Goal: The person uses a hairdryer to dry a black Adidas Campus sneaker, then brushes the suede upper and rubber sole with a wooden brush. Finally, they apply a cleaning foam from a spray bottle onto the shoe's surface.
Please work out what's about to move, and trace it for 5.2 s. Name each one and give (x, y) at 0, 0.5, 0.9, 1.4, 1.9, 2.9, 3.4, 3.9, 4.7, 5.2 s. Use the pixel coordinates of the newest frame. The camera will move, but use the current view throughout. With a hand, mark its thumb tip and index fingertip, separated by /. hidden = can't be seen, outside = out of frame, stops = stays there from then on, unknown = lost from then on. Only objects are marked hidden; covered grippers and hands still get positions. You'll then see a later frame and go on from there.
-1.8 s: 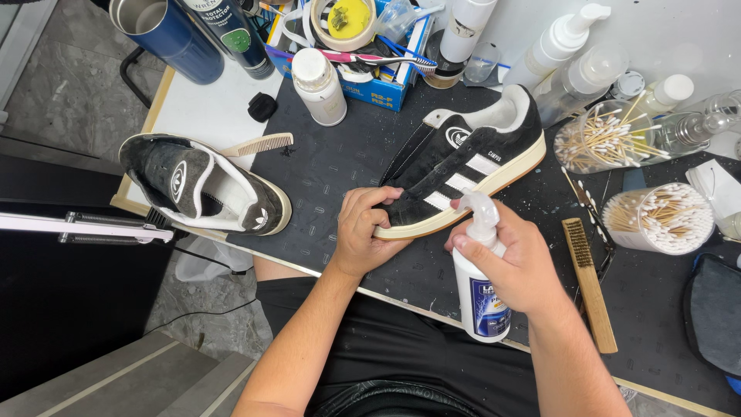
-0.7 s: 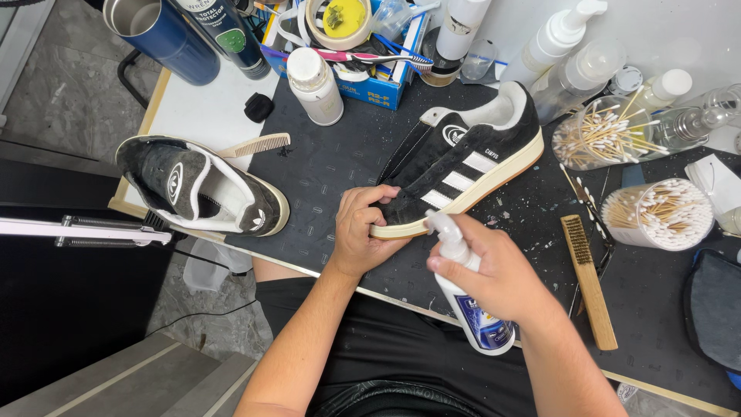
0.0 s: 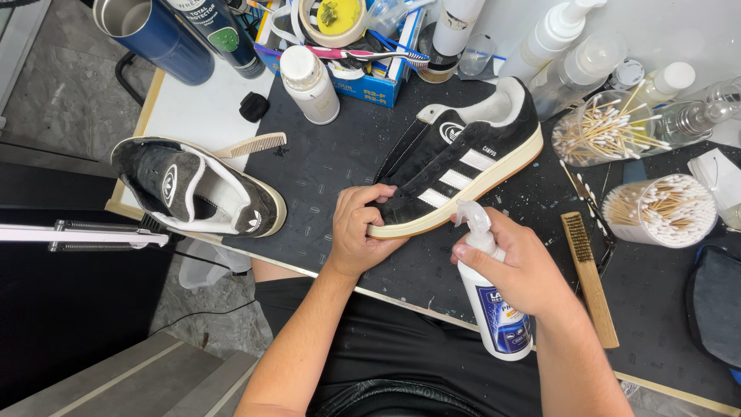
white spray bottle with blue label: (493, 292) (493, 290) (497, 287) (509, 278) (503, 274) (512, 255) (494, 288) (478, 298) (492, 293) (474, 288)
right hand: (458, 250)/(456, 225) (460, 254)/(460, 221) (467, 249)/(462, 218) (484, 240)/(480, 208) (475, 241)/(472, 209) (496, 217)/(493, 180) (450, 268)/(443, 231) (429, 279)/(425, 239) (445, 267)/(447, 232) (428, 267)/(430, 225)

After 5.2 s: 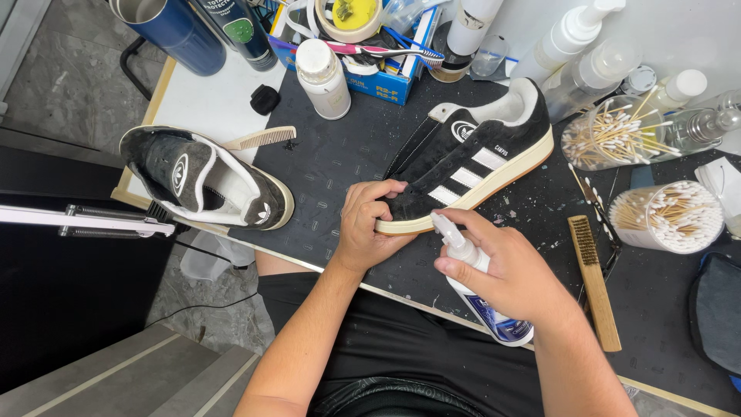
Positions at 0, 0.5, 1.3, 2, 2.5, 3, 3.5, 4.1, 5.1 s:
black Adidas Campus sneaker: (471, 160) (472, 159) (474, 158) (473, 159) (475, 158) (474, 156) (446, 156) (477, 182) (487, 194)
white spray bottle with blue label: (484, 287) (477, 288) (487, 284) (493, 275) (519, 249) (535, 255) (559, 276) (610, 290) (567, 296)
left hand: (427, 226)/(387, 213) (427, 225)/(388, 211) (427, 224)/(388, 212) (426, 223)/(390, 213) (428, 222)/(390, 212) (427, 220)/(389, 209) (388, 212)/(353, 185) (433, 232)/(442, 157) (464, 244)/(439, 169)
right hand: (439, 265)/(440, 223) (431, 267)/(428, 228) (445, 263)/(442, 222) (464, 247)/(459, 211) (513, 215)/(512, 172) (536, 209)/(529, 176) (563, 240)/(553, 199) (612, 276)/(632, 230) (548, 254)/(546, 226)

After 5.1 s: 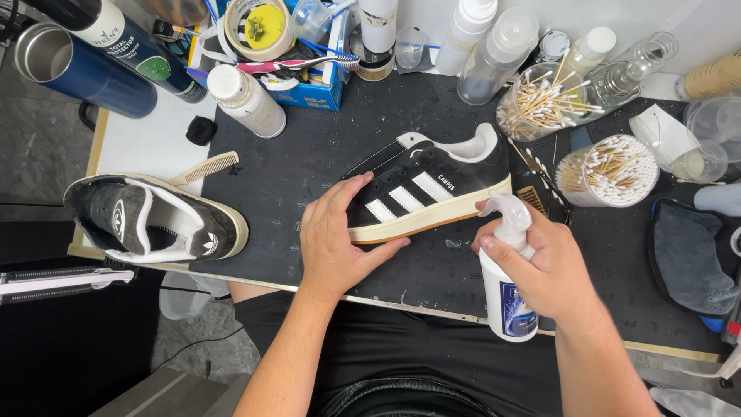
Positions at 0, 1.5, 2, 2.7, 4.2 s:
black Adidas Campus sneaker: (417, 192) (416, 185) (421, 179) (414, 170) (412, 167)
white spray bottle with blue label: (509, 278) (539, 293) (540, 282) (433, 313) (424, 290)
left hand: (407, 245)/(363, 178) (387, 235)/(321, 174) (365, 222)/(337, 195) (348, 213)/(328, 204) (352, 214)/(330, 203)
right hand: (484, 241)/(481, 213) (527, 246)/(521, 215) (533, 235)/(531, 203) (396, 291)/(392, 258) (388, 286)/(386, 238)

